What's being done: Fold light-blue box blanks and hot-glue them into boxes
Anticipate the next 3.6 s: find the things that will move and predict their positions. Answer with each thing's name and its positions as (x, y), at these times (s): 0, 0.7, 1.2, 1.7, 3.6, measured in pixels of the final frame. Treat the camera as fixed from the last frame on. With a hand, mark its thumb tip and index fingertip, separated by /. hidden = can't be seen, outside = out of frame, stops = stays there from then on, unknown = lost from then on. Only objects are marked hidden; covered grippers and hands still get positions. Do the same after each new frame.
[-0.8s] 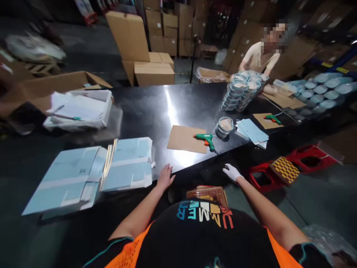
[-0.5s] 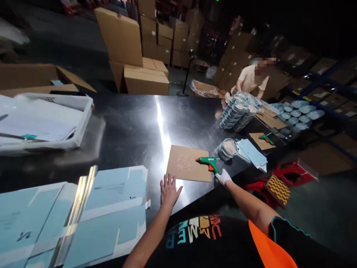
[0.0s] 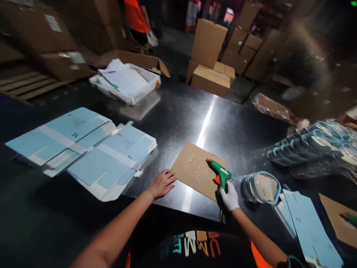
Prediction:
green hot glue gun: (220, 172) (224, 172) (225, 173) hidden (227, 176)
left hand: (174, 186)/(178, 181) (178, 190)/(180, 178) (171, 174)/(170, 170) (142, 170)/(139, 169) unknown

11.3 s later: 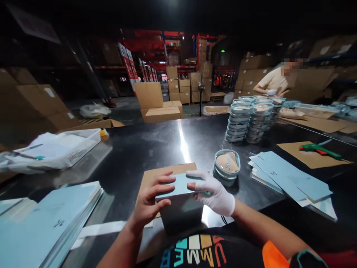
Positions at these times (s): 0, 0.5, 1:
white paper band: (102, 229) (102, 229) (142, 222)
right hand: (194, 197)/(186, 187) (196, 207)/(188, 191) (195, 211)/(186, 194)

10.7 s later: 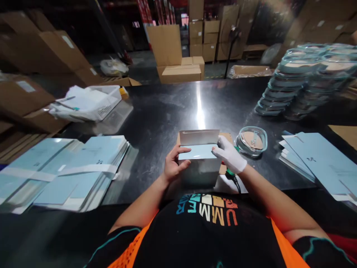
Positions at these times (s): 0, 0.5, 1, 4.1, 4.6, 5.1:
light-blue box blank: (199, 160) (189, 160) (191, 162) (153, 126) stops
light-blue box blank: (84, 170) (84, 170) (84, 170) hidden (139, 137) (183, 136)
left hand: (191, 161)/(189, 151) (189, 170)/(193, 160) (192, 181)/(200, 166) unknown
right hand: (209, 146)/(208, 140) (209, 164)/(203, 160) (201, 173)/(206, 142) (199, 176)/(196, 171) (188, 156)/(188, 142) (199, 155)/(207, 127)

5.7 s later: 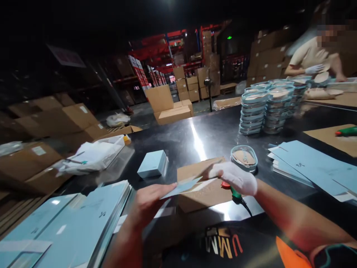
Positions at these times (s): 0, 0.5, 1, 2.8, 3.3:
green hot glue gun: (234, 192) (234, 192) (234, 192) (209, 177) (225, 166)
light-blue box blank: (190, 183) (196, 193) (190, 180) (195, 176) (193, 182)
left hand: (169, 194)/(178, 188) (191, 197)/(182, 173) (187, 187)/(177, 175) (193, 182)/(184, 171) (185, 182)/(177, 172)
right hand: (213, 173)/(203, 177) (211, 174)/(203, 166) (197, 175)/(195, 160) (208, 190)/(211, 189) (220, 168)/(220, 176)

